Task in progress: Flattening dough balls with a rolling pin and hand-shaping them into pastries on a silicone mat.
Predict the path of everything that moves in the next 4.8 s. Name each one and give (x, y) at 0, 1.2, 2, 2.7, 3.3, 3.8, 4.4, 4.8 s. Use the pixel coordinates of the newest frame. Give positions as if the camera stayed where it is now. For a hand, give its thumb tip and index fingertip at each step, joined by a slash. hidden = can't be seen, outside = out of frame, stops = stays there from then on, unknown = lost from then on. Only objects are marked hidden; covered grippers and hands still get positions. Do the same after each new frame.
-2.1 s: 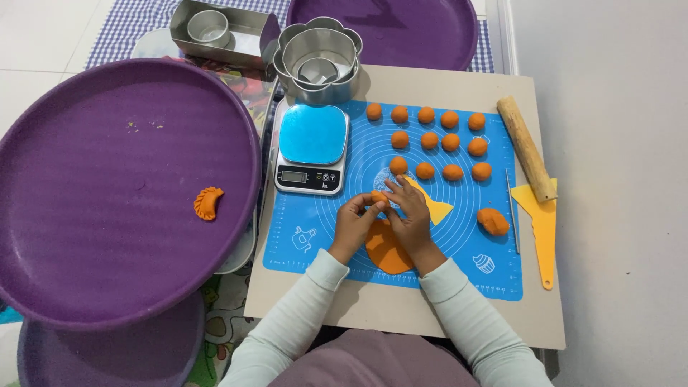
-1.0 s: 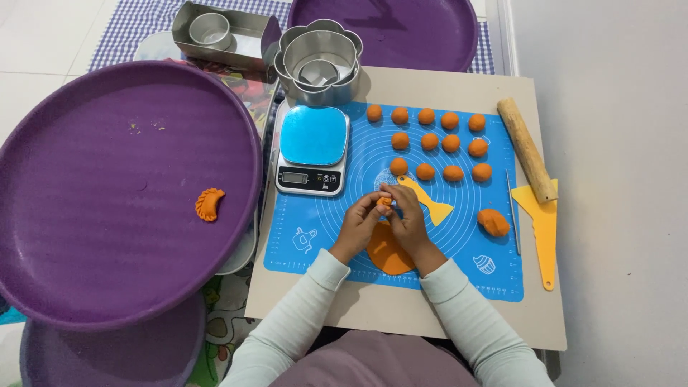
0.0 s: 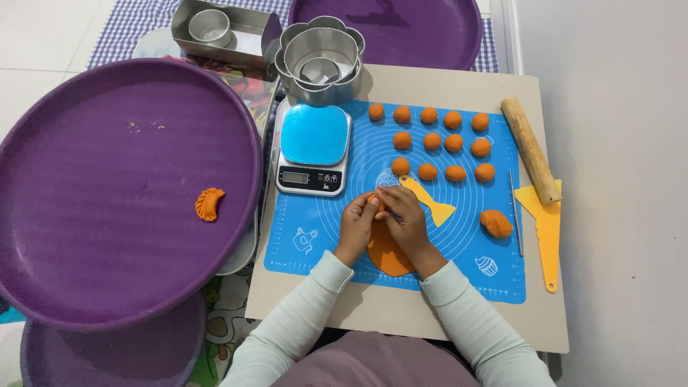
small orange dough piece: (377, 202) (388, 208) (379, 208) (384, 210) (375, 206) (383, 205) stops
left hand: (374, 198)/(380, 190) (383, 204)/(394, 201) (387, 211)/(390, 204) (383, 209)/(395, 215) (376, 206)/(387, 200) (378, 207)/(393, 192) (387, 209)/(395, 195) (386, 206)/(392, 193)
right hand: (371, 214)/(376, 191) (384, 209)/(380, 198) (394, 222)/(372, 192) (383, 211)/(374, 203) (383, 211)/(372, 190) (373, 212)/(377, 185) (392, 206)/(383, 206) (388, 207)/(386, 181)

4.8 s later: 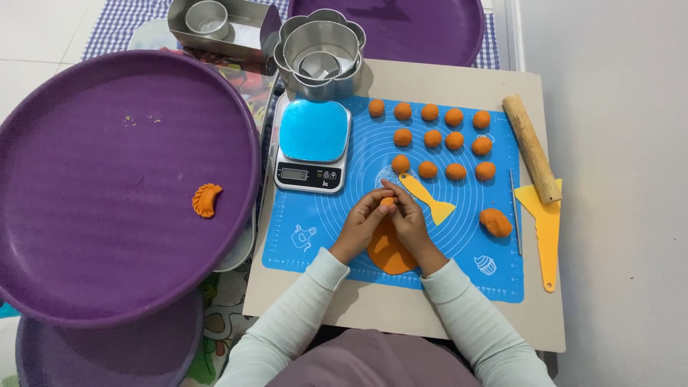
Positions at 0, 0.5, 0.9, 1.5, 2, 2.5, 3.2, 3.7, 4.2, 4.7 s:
left hand: (387, 203)/(392, 191) (377, 199)/(388, 194) (379, 200)/(391, 194) (390, 209)/(397, 189) (374, 202)/(368, 182) (391, 209)/(393, 184) (379, 197)/(390, 188) (390, 217)/(376, 181) (380, 206)/(373, 181) (378, 198)/(385, 194)
right hand: (389, 204)/(387, 178) (385, 200)/(380, 183) (377, 212)/(376, 183) (386, 197)/(386, 189) (369, 217)/(378, 185) (391, 203)/(389, 195) (380, 212)/(383, 197) (389, 198)/(384, 199) (393, 207)/(380, 185) (374, 217)/(375, 188)

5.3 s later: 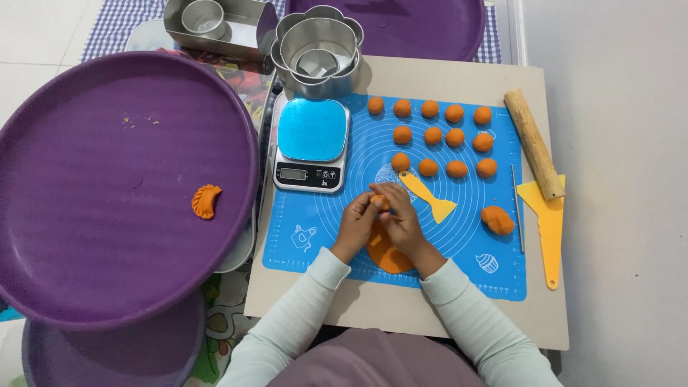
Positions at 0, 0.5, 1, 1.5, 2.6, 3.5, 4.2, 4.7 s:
right hand: (385, 217)/(372, 187) (379, 215)/(371, 188) (390, 197)/(381, 196) (386, 200)/(383, 182) (378, 208)/(376, 187) (379, 209)/(382, 198) (379, 205)/(383, 203) (381, 208)/(377, 196)

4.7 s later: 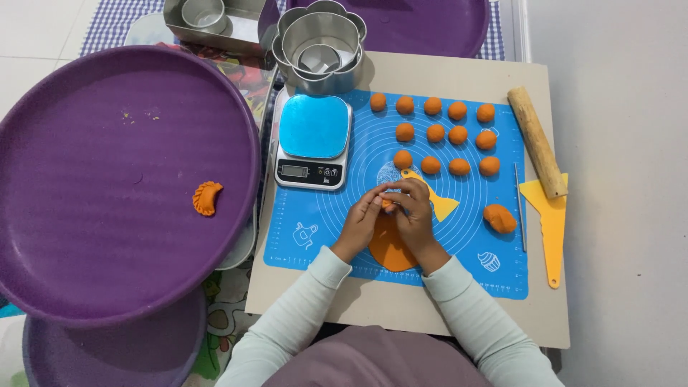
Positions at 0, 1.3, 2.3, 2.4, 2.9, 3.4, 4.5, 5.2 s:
left hand: (377, 198)/(389, 184) (386, 199)/(396, 195) (387, 206)/(402, 194) (388, 206)/(400, 197) (383, 200)/(391, 196) (390, 200)/(402, 192) (388, 202)/(397, 188) (372, 193)/(381, 196)
right hand: (384, 206)/(380, 193) (389, 200)/(377, 193) (397, 193)/(388, 189) (399, 195)/(385, 190) (377, 217)/(372, 189) (397, 206)/(386, 199) (398, 198)/(393, 180) (372, 210)/(377, 189)

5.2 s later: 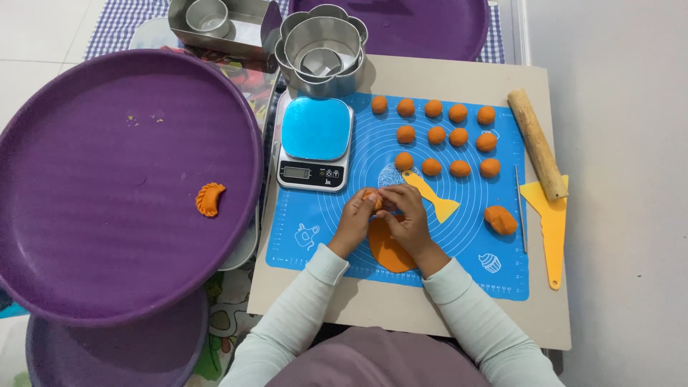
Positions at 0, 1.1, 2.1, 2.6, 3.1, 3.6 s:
small orange dough piece: (375, 201) (387, 204) (391, 202) stops
left hand: (373, 194)/(382, 197) (382, 193)/(394, 189) (385, 208)/(372, 174) (390, 204)/(393, 187) (387, 202)/(394, 192) (392, 209)/(400, 193)
right hand: (373, 211)/(378, 190) (381, 204)/(383, 195) (396, 196)/(387, 197) (403, 201)/(389, 186) (388, 206)/(396, 175) (395, 201)/(397, 183)

